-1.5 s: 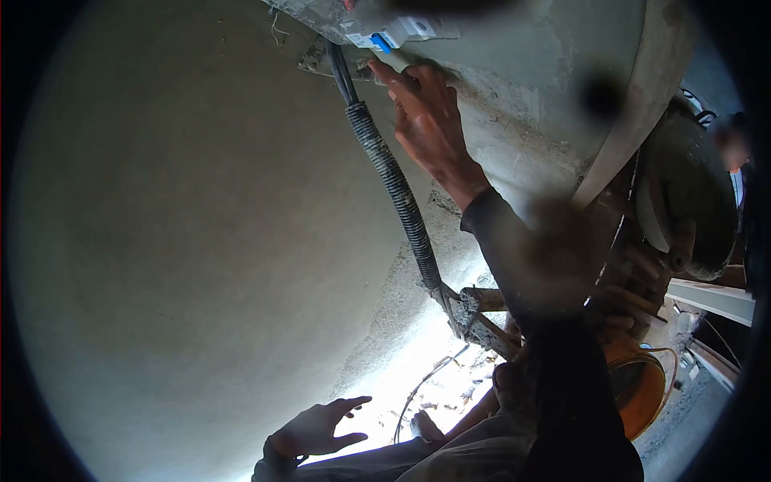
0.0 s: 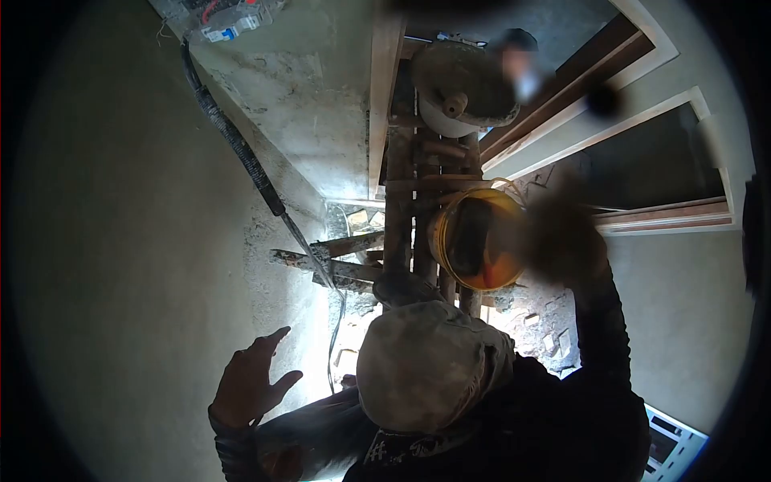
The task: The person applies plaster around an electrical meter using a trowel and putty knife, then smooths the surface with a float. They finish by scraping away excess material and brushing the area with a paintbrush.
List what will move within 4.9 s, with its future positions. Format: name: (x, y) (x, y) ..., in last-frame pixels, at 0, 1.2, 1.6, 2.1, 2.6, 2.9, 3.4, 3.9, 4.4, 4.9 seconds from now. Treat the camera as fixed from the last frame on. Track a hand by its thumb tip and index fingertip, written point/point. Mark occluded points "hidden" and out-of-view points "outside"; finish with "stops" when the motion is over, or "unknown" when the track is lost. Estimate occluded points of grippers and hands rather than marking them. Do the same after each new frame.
metal putty knife: hidden hidden hidden hidden (496, 89) (501, 94) (504, 99) (542, 129) (367, 151) (118, 30)
left hand: (300, 376)/(285, 329) (302, 380)/(283, 338) (303, 376)/(283, 336) (304, 371)/(281, 331) (302, 368)/(279, 329) (302, 364)/(278, 326) (301, 364)/(277, 326) (295, 362)/(271, 325) (295, 374)/(268, 332) (297, 400)/(269, 362)
right hand: (531, 226)/(541, 223) (589, 161)/(588, 161) (523, 68)/(525, 63) (515, 74)/(514, 65) (503, 82)/(501, 81) (510, 91)/(504, 88) (532, 93)/(526, 89) (545, 116)/(533, 119) (356, 119)/(347, 77) (131, 72)/(121, 26)

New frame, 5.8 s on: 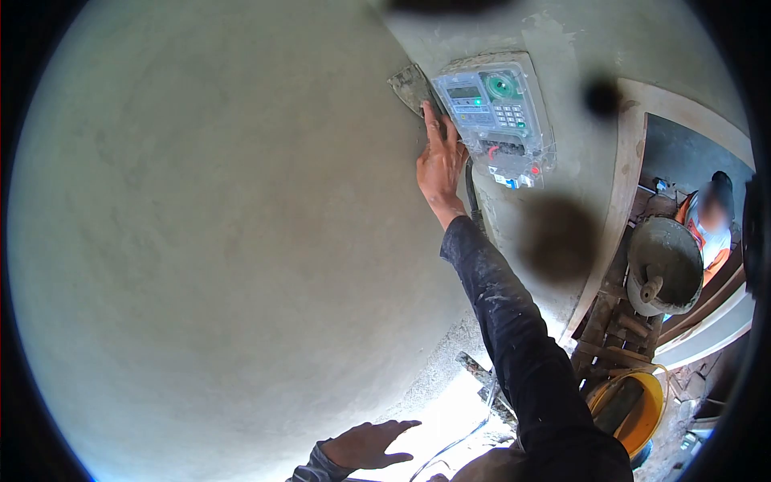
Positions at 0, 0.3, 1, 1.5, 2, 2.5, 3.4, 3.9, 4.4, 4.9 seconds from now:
metal putty knife: (423, 106) (423, 107) (427, 113) (418, 100) (424, 106) (429, 121) (458, 310) (471, 358) (469, 371) (474, 374)
black rectangular float: (618, 405) (618, 405) (618, 405) (618, 405) (618, 405) (618, 405) (618, 405) (618, 405) (618, 405) (596, 391)
left hand: (412, 452)/(417, 419) (412, 452)/(417, 420) (414, 453)/(419, 421) (415, 459)/(419, 425) (415, 461)/(421, 426) (415, 464)/(421, 430) (415, 384)/(414, 354) (452, 392)/(453, 393) (441, 401)/(443, 400) (444, 408)/(447, 404)
right hand: (429, 147)/(427, 102) (432, 147)/(428, 103) (432, 162)/(432, 113) (419, 149)/(421, 96) (427, 151)/(429, 103) (432, 158)/(433, 117) (446, 327)/(457, 310) (624, 398)/(625, 390) (620, 408)/(626, 391) (633, 393)/(631, 385)

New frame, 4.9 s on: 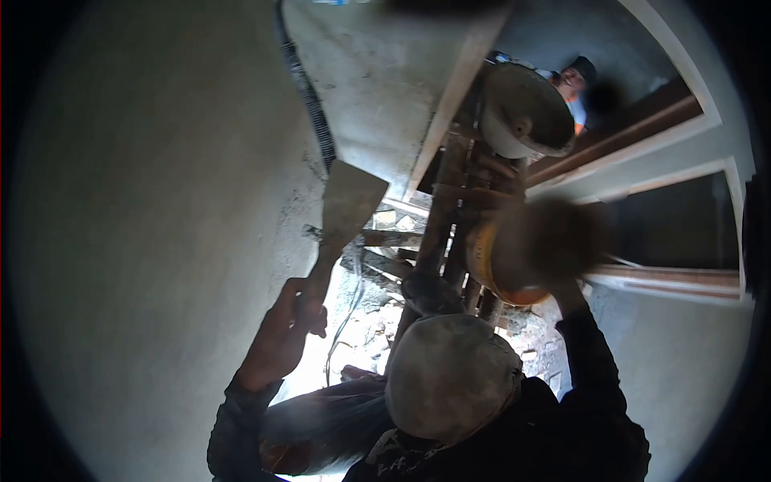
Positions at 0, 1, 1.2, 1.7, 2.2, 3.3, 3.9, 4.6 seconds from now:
metal putty knife: (333, 245) (245, 272) (244, 280) (234, 295) (252, 278) (259, 280) (266, 272) (267, 282)
black rectangular float: (478, 235) (417, 209) (396, 182) hidden (308, 115) outside (234, 19) outside
left hand: (316, 301)/(317, 294) (242, 332)/(242, 326) (241, 335)/(243, 336) (237, 348)/(236, 348) (248, 333)/(244, 327) (253, 321)/(256, 326) (258, 315)/(260, 320) (260, 321)/(260, 327)
right hand: (524, 234)/(516, 226) (418, 183)/(422, 177) (396, 164)/(404, 154) unknown

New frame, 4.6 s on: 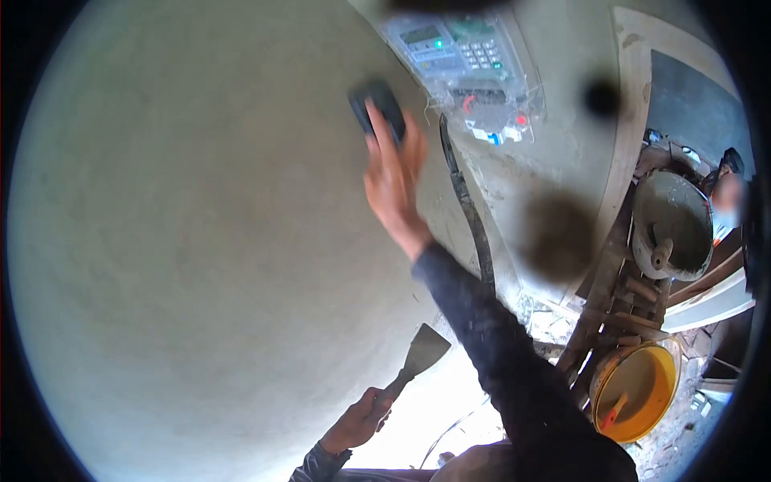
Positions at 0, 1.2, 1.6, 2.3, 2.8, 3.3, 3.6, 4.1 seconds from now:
black rectangular float: (378, 114) (424, 128) (456, 222) (443, 180) (436, 147) (420, 123) (460, 178) (431, 136)
right hand: (381, 144)/(380, 107) (417, 156)/(419, 132) (453, 226)/(461, 212) (456, 182)/(463, 167) (448, 158)/(458, 145) (436, 138)/(444, 134) (468, 189)/(474, 178) (449, 151)/(456, 138)

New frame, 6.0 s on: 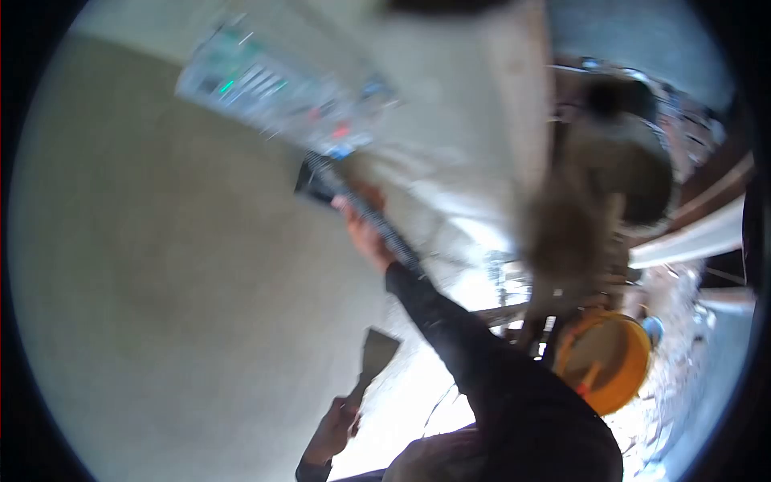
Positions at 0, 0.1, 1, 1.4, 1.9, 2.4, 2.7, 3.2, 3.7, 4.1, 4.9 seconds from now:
metal putty knife: (366, 377) (366, 372) (376, 359) (380, 369) (379, 368) (380, 367) (382, 366) (379, 367) (377, 368) (380, 363) (384, 361)
black rectangular float: (320, 186) (323, 181) (322, 175) (307, 172) (358, 191) (328, 160) (370, 208) (389, 225) (321, 189) (329, 319) (604, 349)
left hand: (354, 407)/(357, 410) (354, 399)/(356, 401) (365, 384)/(363, 388) (368, 394)/(369, 396) (368, 394)/(369, 398) (368, 390)/(369, 395) (370, 391)/(370, 395) (367, 392)/(369, 397) (365, 390)/(369, 396) (369, 381)/(369, 386) (370, 378)/(369, 383)
right hand: (339, 201)/(342, 190) (342, 199)/(345, 183) (335, 194)/(345, 180) (322, 184)/(331, 165) (371, 198)/(375, 181) (344, 162)/(352, 149) (377, 214)/(385, 201) (393, 230)/(403, 219) (332, 202)/(346, 185) (337, 319)/(351, 313) (596, 340)/(605, 334)

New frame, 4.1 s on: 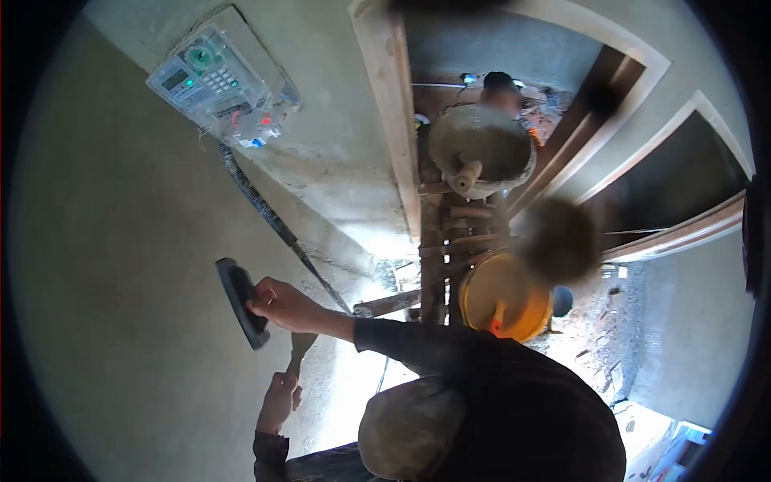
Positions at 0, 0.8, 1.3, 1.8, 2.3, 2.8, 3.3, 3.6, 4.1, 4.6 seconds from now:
metal putty knife: (298, 353) (301, 352) (298, 351) (299, 351) (308, 359) (297, 363) (287, 362) (280, 353) (255, 341) (258, 335)
black rectangular float: (242, 302) (505, 295) (503, 302) (504, 305) (530, 298) (528, 298) (520, 299) (521, 291) (307, 333) (315, 323)
left hand: (292, 372)/(294, 380) (292, 371)/(293, 378) (291, 370)/(292, 376) (288, 370)/(290, 376) (287, 368)/(293, 380) (281, 383)/(291, 385) (270, 377)/(292, 385) (268, 376)/(282, 376) (269, 372)/(254, 362) (271, 363)/(251, 355)
right hand: (250, 298)/(261, 296) (494, 288)/(502, 284) (494, 282)/(500, 275) (490, 284)/(493, 274) (535, 277)/(543, 265) (537, 278)/(531, 272) (523, 285)/(518, 275) (525, 273)/(514, 274) (320, 326)/(303, 327) (334, 362)/(314, 330)

